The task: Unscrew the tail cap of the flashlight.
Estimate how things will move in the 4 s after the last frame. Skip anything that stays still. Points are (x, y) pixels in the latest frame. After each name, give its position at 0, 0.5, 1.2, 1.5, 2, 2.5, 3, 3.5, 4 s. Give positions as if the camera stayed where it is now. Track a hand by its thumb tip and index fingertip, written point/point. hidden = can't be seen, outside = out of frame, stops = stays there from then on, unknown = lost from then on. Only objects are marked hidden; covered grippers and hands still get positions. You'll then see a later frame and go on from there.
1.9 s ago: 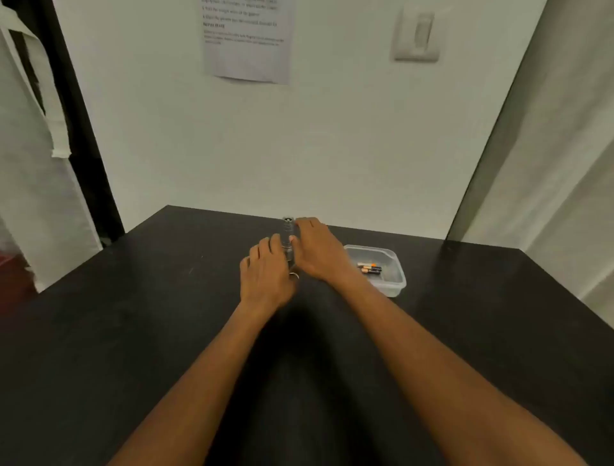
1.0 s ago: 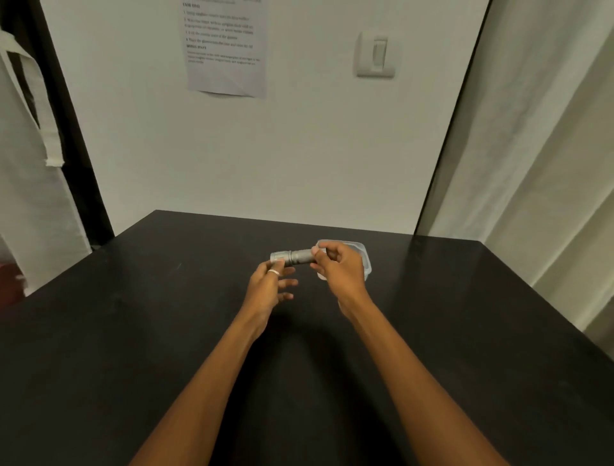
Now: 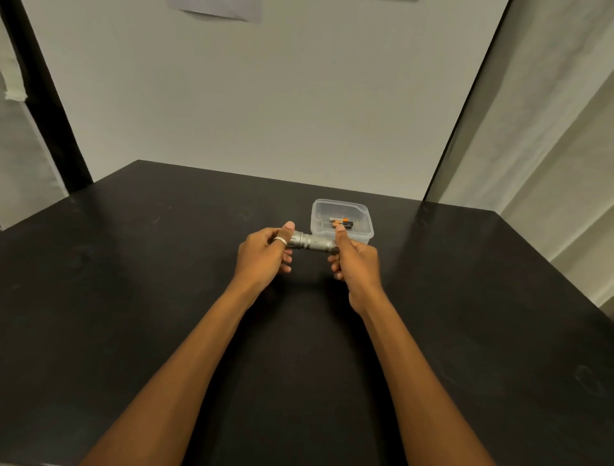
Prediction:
left hand: (288, 222)/(292, 233) (279, 220)/(285, 237) (276, 220)/(280, 236) stops
right hand: (341, 226)/(328, 248) (330, 232)/(321, 230) (326, 244)/(319, 233) (328, 238)/(321, 245) (328, 239)/(322, 240) (328, 241)/(324, 239) (329, 242)/(326, 237) (328, 238)/(325, 237) (331, 234)/(325, 242)

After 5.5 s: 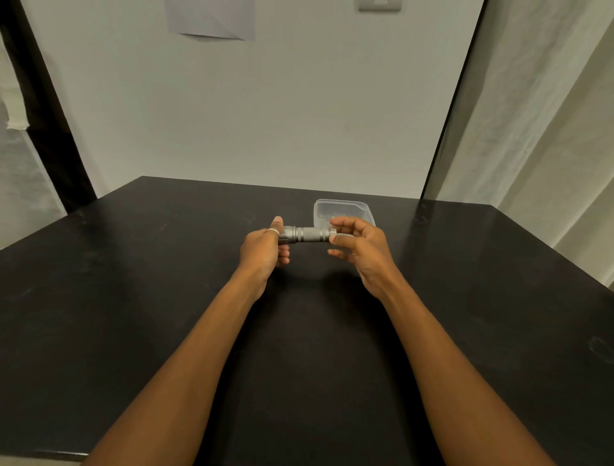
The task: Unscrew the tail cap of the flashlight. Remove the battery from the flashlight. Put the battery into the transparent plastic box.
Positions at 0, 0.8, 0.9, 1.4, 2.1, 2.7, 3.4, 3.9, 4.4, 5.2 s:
silver flashlight body: (299, 233) (298, 233) (296, 232) (295, 230) (299, 225) (302, 213) (301, 227) (294, 224) (281, 227) (283, 225)
silver flashlight tail cap: (332, 234) (334, 232) (338, 232) (335, 255) stops
left hand: (277, 218)/(286, 234) (274, 219)/(284, 233) (273, 218)/(282, 233) (272, 219)/(282, 232) (279, 208)/(288, 222) (296, 210)/(288, 195) (292, 238)/(292, 214) (289, 238)/(280, 220) (292, 238)/(273, 237) (317, 224)/(313, 215)
right hand: (332, 240)/(330, 224) (335, 232)/(333, 226) (338, 234)/(336, 226) (335, 258)/(331, 249) (331, 223)/(328, 224) (328, 232)/(323, 228) (330, 229)/(328, 226) (348, 224)/(347, 222) (355, 222)/(356, 221) (354, 218)/(353, 218)

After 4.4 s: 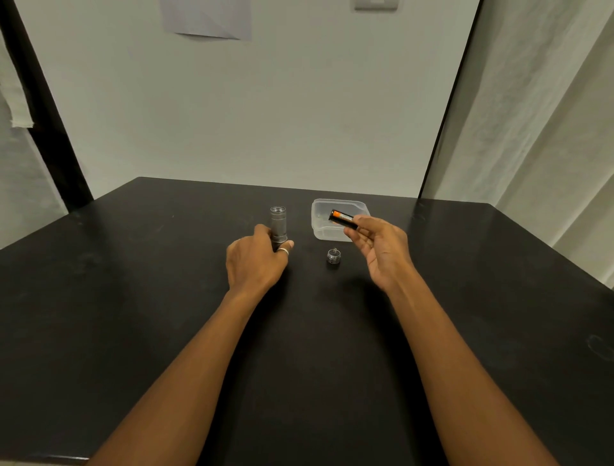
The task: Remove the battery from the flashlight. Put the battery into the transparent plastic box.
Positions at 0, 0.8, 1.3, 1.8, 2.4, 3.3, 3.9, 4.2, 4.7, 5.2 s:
black battery holder: (344, 220) (340, 225) (322, 240) (313, 234) stops
orange and silver battery: (343, 217) (340, 225) (322, 240) (314, 235) (316, 235) (319, 236) (324, 226) (359, 233) (346, 257) (343, 259)
left hand: (289, 238)/(271, 237) (314, 224)/(310, 215) (317, 238)/(328, 242) (308, 238)/(316, 237) (309, 241)/(315, 238) stops
right hand: (352, 221)/(354, 220) (352, 217)/(350, 217) (328, 225)/(331, 225) (308, 249)/(320, 225) (311, 245)/(320, 227) (316, 246)/(325, 226) (325, 224)/(322, 221) (357, 218)/(354, 223) (344, 246)/(351, 260) (350, 237)/(356, 264)

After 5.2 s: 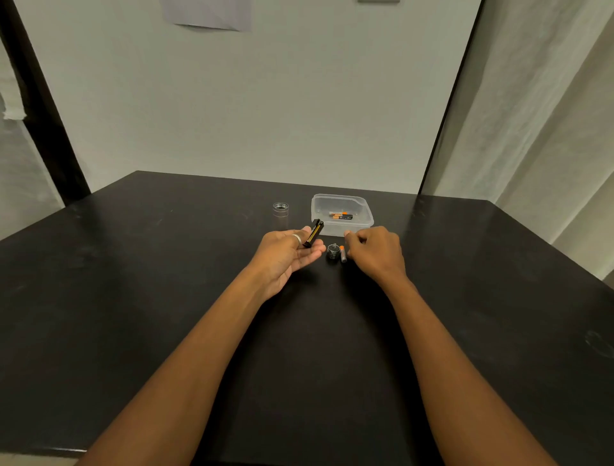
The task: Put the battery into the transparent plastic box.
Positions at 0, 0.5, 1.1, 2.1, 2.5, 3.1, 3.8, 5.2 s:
yellow and silver battery: (315, 233) (314, 232) (313, 230) (346, 218) (360, 253) (348, 254) stops
right hand: (350, 232)/(356, 259) (317, 234)/(326, 217) (307, 242)/(319, 220) (350, 213)/(361, 209) (357, 241)/(358, 241) (362, 235)/(358, 250) (311, 242)/(319, 221) (314, 242)/(313, 232)

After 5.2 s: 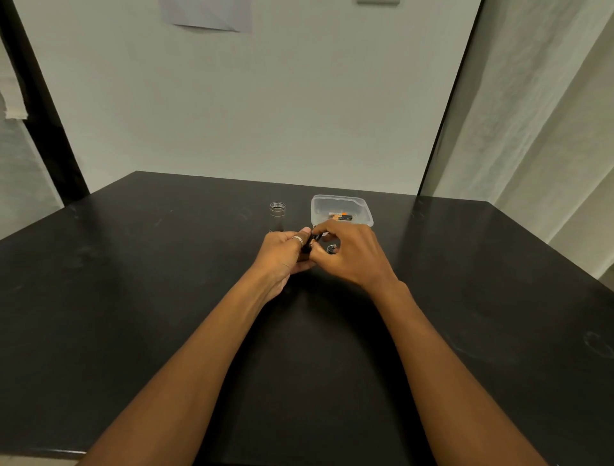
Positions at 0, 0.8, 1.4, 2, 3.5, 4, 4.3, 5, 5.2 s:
black battery holder: (310, 241) (312, 239) (313, 238) (313, 238) (313, 236) (313, 234) (311, 236) (316, 230) (316, 229)
black and copper battery: (316, 238) (368, 233) (353, 252) stops
black and copper battery: (342, 218) (342, 218) (342, 218) (342, 218) hidden (324, 218) (315, 232) (317, 227) (318, 227)
left hand: (308, 230)/(319, 245) (306, 229)/(316, 240) (308, 229)/(317, 240) (309, 229)/(318, 240) (304, 228)/(312, 233) (304, 227)/(317, 236) (305, 228)/(320, 238) stops
right hand: (313, 242)/(313, 232) (369, 214)/(364, 235) (351, 237)/(358, 257) (359, 237)/(363, 259) (334, 217)/(339, 218) (327, 210)/(330, 205) (318, 227)/(322, 225) (308, 239)/(324, 212) (310, 239)/(321, 220)

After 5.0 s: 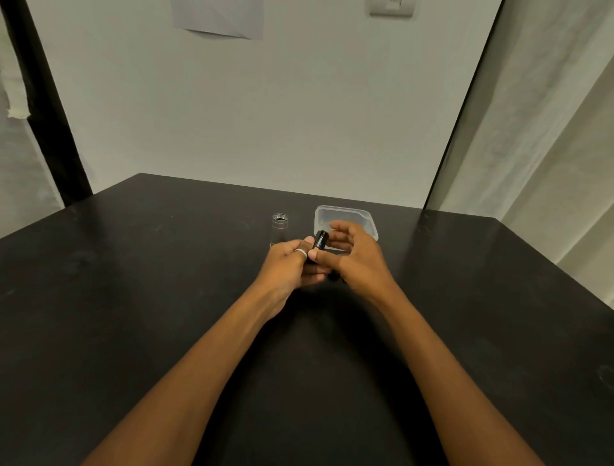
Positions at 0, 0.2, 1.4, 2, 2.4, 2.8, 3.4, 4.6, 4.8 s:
black and copper battery: hidden hidden hidden (347, 229) (343, 231) (340, 233) (334, 209) (323, 243) (325, 243)
left hand: (311, 244)/(327, 251) (312, 240)/(327, 251) (310, 243)/(323, 250) (306, 243)/(316, 246) (306, 242)/(316, 245) (305, 242)/(317, 244) (307, 242)/(319, 244) (315, 248)/(329, 250) (316, 246)/(329, 250)
right hand: (310, 253)/(328, 226) (312, 254)/(325, 234) (311, 258)/(327, 217) (359, 216)/(348, 212) (342, 226)/(344, 224) (345, 225)/(346, 225) (334, 200)/(335, 193) (312, 259)/(323, 228) (316, 259)/(323, 230)

